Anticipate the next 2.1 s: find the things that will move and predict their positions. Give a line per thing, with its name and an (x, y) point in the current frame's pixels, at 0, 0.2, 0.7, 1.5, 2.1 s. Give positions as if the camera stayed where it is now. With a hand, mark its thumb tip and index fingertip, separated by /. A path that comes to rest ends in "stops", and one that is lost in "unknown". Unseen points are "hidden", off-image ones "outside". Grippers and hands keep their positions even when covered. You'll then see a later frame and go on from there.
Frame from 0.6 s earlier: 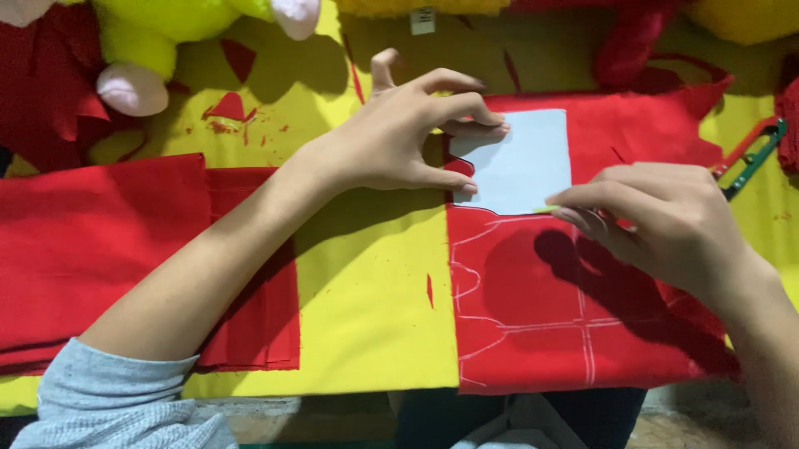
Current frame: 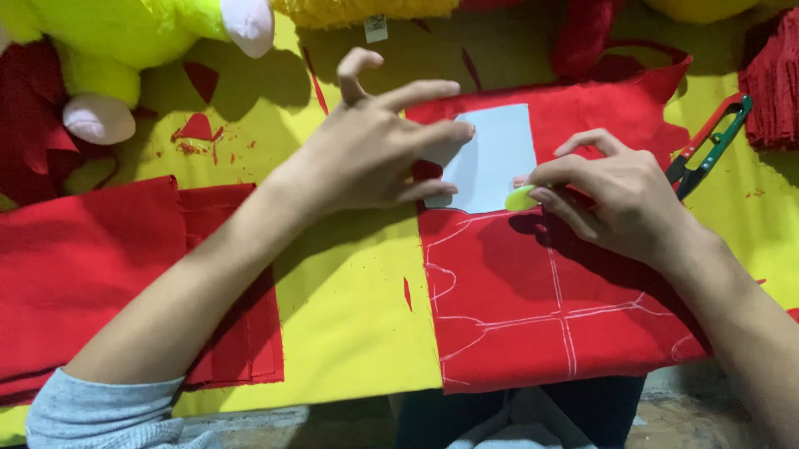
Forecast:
left hand: (456, 188)/(469, 134) (474, 183)/(482, 149) (469, 185)/(502, 159) (467, 191)/(499, 159) (470, 192)/(502, 156)
right hand: (535, 189)/(534, 176) (537, 187)/(537, 175) (535, 187)/(541, 174) (543, 194)/(537, 189) (543, 198)/(545, 195)

